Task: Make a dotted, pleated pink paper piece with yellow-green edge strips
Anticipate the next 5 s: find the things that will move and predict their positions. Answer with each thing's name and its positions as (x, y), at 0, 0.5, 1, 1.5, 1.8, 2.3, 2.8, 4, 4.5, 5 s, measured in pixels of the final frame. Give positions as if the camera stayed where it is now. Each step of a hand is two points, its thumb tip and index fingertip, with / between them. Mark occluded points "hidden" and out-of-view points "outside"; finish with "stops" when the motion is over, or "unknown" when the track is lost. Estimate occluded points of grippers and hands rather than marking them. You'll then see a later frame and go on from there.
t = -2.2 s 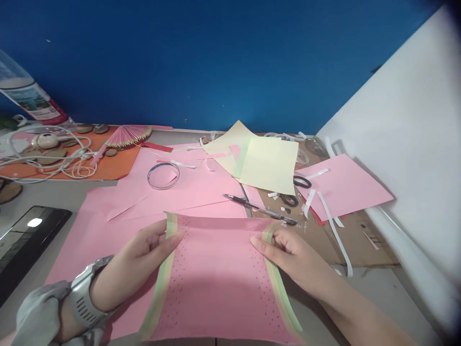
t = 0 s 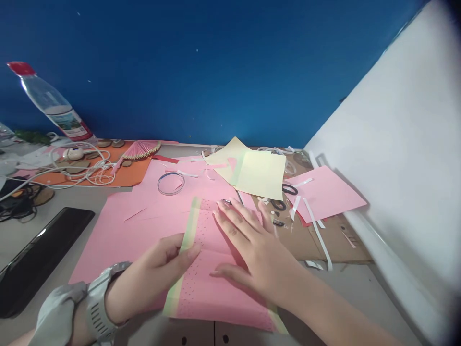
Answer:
dotted pink paper with yellow-green edges: (223, 259) (233, 246) (229, 260) (225, 279) (225, 281) (232, 289) (231, 294) (228, 296) (233, 300) (227, 285)
left hand: (204, 244)/(194, 266) (205, 253)/(205, 252) (213, 250)/(210, 224) (217, 247)/(203, 263) (225, 246)/(211, 264) (224, 250)/(199, 276) (219, 252)/(197, 281) (219, 250)/(191, 276) (218, 250)/(188, 264) (214, 239)/(190, 244)
right hand: (218, 262)/(213, 214) (230, 246)/(220, 222) (227, 253)/(219, 235) (229, 249)/(240, 267) (234, 243)/(236, 254) (231, 242)/(227, 251) (231, 246)/(231, 258) (228, 244)/(230, 259) (225, 240)/(232, 256) (217, 230)/(230, 242)

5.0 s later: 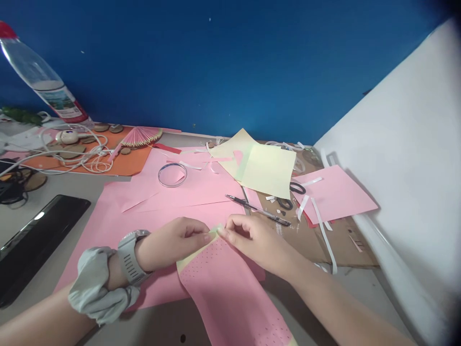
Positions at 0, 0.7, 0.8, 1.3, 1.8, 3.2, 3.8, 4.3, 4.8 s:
dotted pink paper with yellow-green edges: (232, 288) (234, 276) (232, 278) (228, 269) (222, 261) (225, 222) (230, 240) (242, 219) (242, 223)
left hand: (218, 238)/(192, 242) (211, 226)/(195, 241) (211, 225)/(193, 240) (204, 218)/(192, 233) (201, 211)/(189, 227) (205, 211)/(193, 233) (207, 215)/(195, 225) (213, 218)/(203, 229) (215, 226)/(202, 237)
right hand: (222, 228)/(236, 242) (229, 231)/(253, 247) (229, 236)/(254, 251) (242, 238)/(270, 259) (257, 247)/(282, 271) (262, 232)/(248, 214) (258, 218)/(268, 233) (272, 208)/(275, 221) (254, 229)/(250, 206)

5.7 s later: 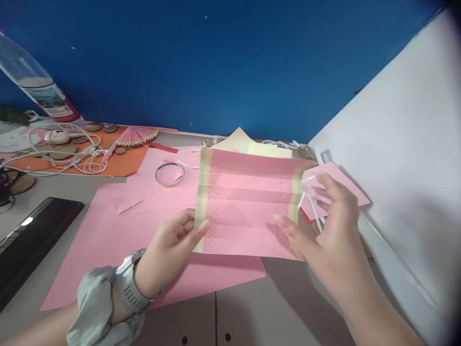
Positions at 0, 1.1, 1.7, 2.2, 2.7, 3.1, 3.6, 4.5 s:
dotted pink paper with yellow-green edges: (248, 204) (231, 232) (220, 235) (214, 232) (211, 233) (214, 228) stops
left hand: (209, 222)/(210, 228) (218, 251)/(215, 232) (217, 242)/(221, 236) (217, 248)/(219, 237) (214, 250)/(219, 245) (215, 242)/(215, 233) (213, 244)/(219, 235) (209, 241)/(214, 240)
right hand: (278, 215)/(318, 173) (232, 244)/(224, 232) (229, 232)/(233, 241) (228, 231)/(222, 235) (229, 240)/(221, 240) (226, 234)/(217, 229) (226, 235)/(219, 234) (227, 234)/(220, 234)

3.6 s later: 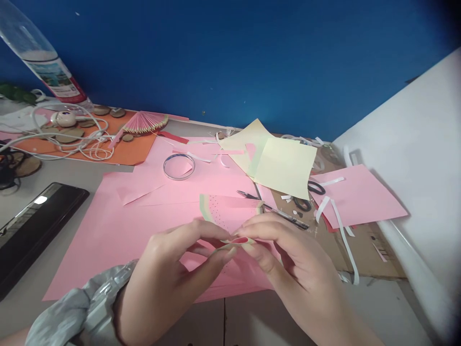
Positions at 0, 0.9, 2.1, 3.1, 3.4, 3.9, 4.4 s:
dotted pink paper with yellow-green edges: (233, 231) (232, 231) (232, 226) (225, 224) (224, 225) (223, 216) (227, 216)
left hand: (229, 252)/(238, 243) (224, 248)/(232, 248) (222, 240)/(225, 241) (192, 216)/(188, 225) (188, 217)/(184, 224) (169, 207)/(167, 214) (163, 215)/(156, 225)
right hand: (246, 243)/(239, 243) (248, 243)/(239, 242) (236, 226)/(247, 248) (228, 221)/(242, 238) (233, 226)/(247, 243) (267, 236)/(284, 202) (290, 226)/(303, 250)

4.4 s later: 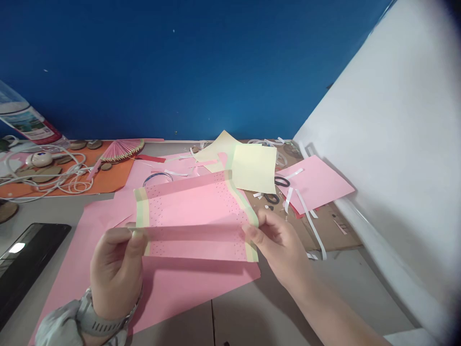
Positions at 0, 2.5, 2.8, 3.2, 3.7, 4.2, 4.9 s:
dotted pink paper with yellow-green edges: (196, 223) (194, 217) (203, 219) (220, 247) (227, 246) (228, 246) (221, 238)
right hand: (247, 221)/(261, 238) (239, 218)/(239, 192) (239, 219)/(233, 204) (234, 242)/(225, 213) (243, 236)/(244, 240) (243, 238)/(246, 242) (245, 217)/(249, 227)

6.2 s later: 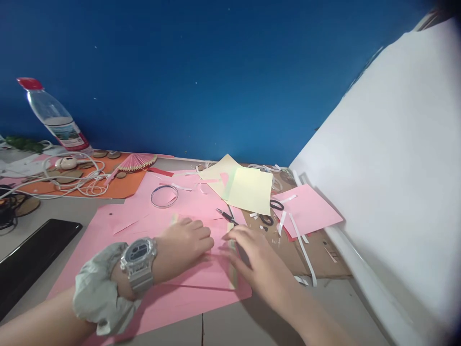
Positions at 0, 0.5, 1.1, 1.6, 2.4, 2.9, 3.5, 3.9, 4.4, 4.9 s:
dotted pink paper with yellow-green edges: (200, 258) (194, 261) (192, 259) (194, 265) (201, 246) (202, 239) (189, 229) (206, 246) (210, 250) (207, 272)
black pen: (233, 221) (233, 221) (233, 221) (233, 221) hidden hidden (253, 226) (257, 220) stops
left hand: (210, 251)/(203, 249) (186, 270)/(190, 260) (184, 283)/(197, 240) (172, 229)/(166, 208) (177, 244)/(157, 255) (176, 230)/(164, 247) (160, 215)/(160, 220) (175, 227)/(174, 232) (176, 230)/(177, 240) (175, 235)/(175, 244)
right hand: (227, 251)/(224, 242) (211, 270)/(214, 268) (219, 268)/(205, 253) (232, 236)/(231, 222) (228, 243)/(228, 251) (230, 240)/(225, 241) (253, 226)/(258, 234) (244, 229)/(234, 234) (238, 230)/(234, 236) (242, 227)/(248, 245)

